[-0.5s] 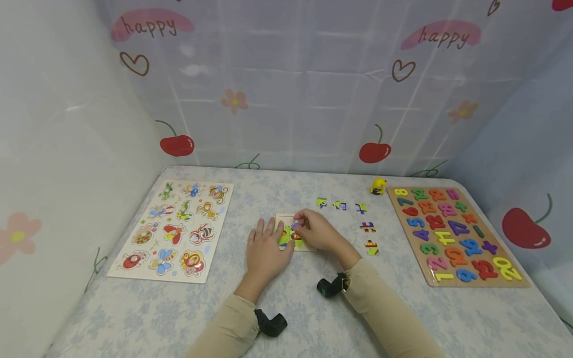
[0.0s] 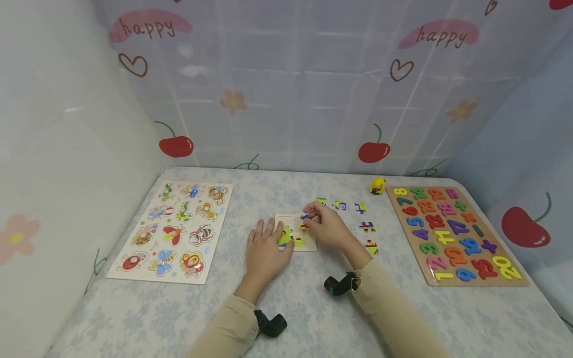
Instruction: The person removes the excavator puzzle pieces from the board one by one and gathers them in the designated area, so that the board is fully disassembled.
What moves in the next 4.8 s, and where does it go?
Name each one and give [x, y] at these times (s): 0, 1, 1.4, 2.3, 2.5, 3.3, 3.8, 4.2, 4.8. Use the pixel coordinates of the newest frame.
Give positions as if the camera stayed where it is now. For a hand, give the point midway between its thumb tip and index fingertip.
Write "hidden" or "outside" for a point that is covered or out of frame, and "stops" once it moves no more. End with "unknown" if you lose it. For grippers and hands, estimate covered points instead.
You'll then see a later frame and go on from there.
purple and red jigsaw piece: [306, 221] [342, 224] stops
green jigsaw piece with red patch: [297, 242] [297, 242] [297, 242] [297, 242] [297, 242] [299, 238] [323, 239] [344, 242] [345, 243]
right hand: [306, 217] [343, 218] [342, 219] [308, 234] [301, 240] [301, 239] [328, 240] [348, 242] [350, 244]

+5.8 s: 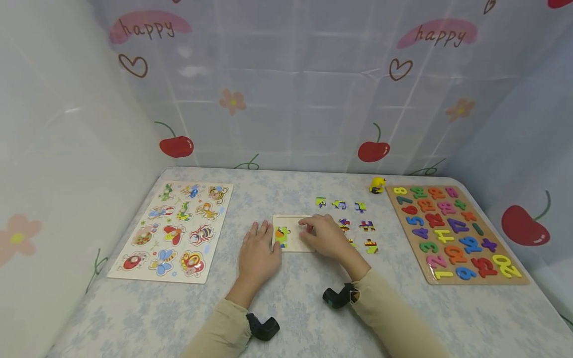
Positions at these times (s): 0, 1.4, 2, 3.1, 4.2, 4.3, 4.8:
green and orange jigsaw piece: [282, 232] [288, 220] [321, 219] stops
green and blue corner jigsaw piece: [282, 242] [282, 242] [282, 242] [282, 242] [293, 236] [299, 235] [326, 239]
right hand: [302, 229] [295, 221] [327, 217] [292, 233] [293, 234] [299, 234] [326, 238]

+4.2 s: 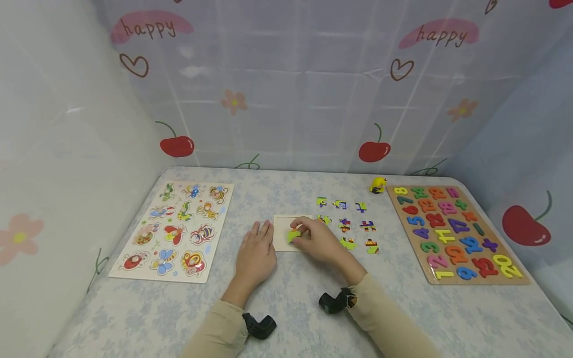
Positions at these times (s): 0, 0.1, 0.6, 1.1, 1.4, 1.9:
green and blue corner jigsaw piece: [294, 236] [300, 235] [327, 239] stops
right hand: [294, 234] [300, 234] [326, 238] [327, 240] stops

